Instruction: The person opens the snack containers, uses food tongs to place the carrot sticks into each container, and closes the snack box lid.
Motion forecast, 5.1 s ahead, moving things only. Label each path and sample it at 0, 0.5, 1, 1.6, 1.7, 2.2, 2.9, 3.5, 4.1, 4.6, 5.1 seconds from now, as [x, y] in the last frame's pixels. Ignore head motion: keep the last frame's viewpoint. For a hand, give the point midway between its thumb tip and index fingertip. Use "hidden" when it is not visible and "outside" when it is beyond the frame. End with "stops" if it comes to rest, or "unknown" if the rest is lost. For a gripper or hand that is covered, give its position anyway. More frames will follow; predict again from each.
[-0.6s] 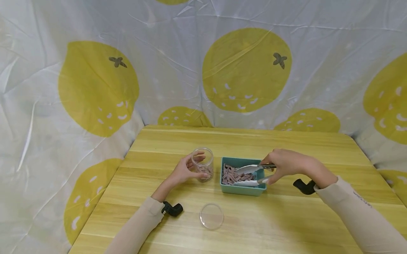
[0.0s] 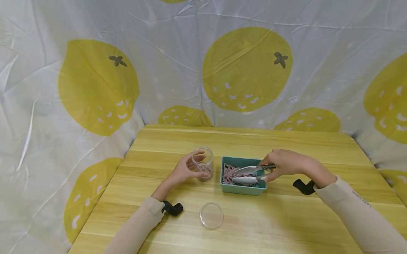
metal food tongs: [257, 173] [258, 172] [259, 169] [262, 167] [262, 167] [264, 162] [258, 151] [243, 144] [232, 146] [227, 148] [225, 148]
bunch of purplish snack sticks: hidden hidden [233, 170] [235, 168] [235, 167] [234, 162] [227, 154] [211, 149] [203, 153] [200, 156] [204, 168]
right hand: [258, 175] [258, 174] [260, 170] [263, 169] [264, 168] [265, 163] [261, 152] [245, 146] [232, 147] [228, 149] [227, 149]

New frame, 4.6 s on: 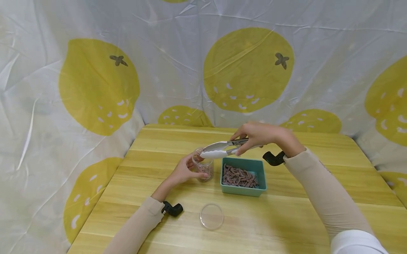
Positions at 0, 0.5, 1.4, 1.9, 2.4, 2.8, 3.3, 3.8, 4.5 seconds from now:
metal food tongs: [228, 148] [226, 148] [249, 153] [257, 167] [254, 171] stops
bunch of purplish snack sticks: [200, 157] [204, 169] hidden hidden hidden hidden hidden hidden hidden
right hand: [229, 149] [228, 149] [248, 155] [257, 167] [255, 172] stops

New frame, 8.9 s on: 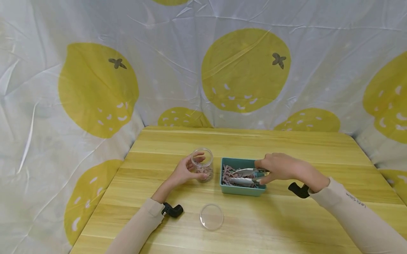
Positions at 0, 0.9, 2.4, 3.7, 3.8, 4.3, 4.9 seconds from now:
metal food tongs: [253, 176] [256, 171] [259, 150] [230, 149] [230, 149] [226, 149] [226, 149]
bunch of purplish snack sticks: [230, 174] [230, 171] [226, 151] [201, 154] [200, 154] [199, 156] [202, 168]
right hand: [255, 180] [257, 174] [259, 153] [229, 151] [228, 152] [225, 153] [227, 150]

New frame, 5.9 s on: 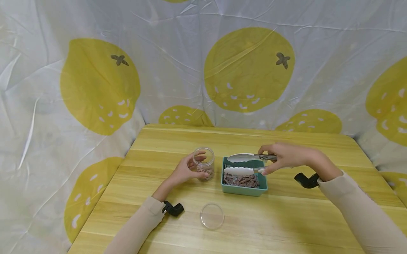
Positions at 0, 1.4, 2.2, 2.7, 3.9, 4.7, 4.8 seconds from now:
metal food tongs: [256, 163] [249, 172] [250, 172] [252, 172] stops
right hand: [256, 166] [250, 174] [250, 175] stops

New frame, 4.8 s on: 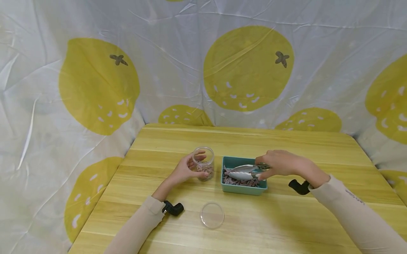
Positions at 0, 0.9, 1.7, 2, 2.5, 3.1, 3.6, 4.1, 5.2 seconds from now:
metal food tongs: [254, 171] [261, 169] [265, 162] [264, 158] [257, 150] [239, 144] [230, 145] [226, 146] [222, 146]
bunch of purplish snack sticks: [229, 172] [231, 169] [233, 162] [231, 159] [223, 151] [206, 147] [200, 149] [197, 152] [197, 156]
right hand: [253, 173] [260, 171] [266, 164] [265, 161] [258, 152] [240, 145] [230, 147] [226, 148] [223, 150]

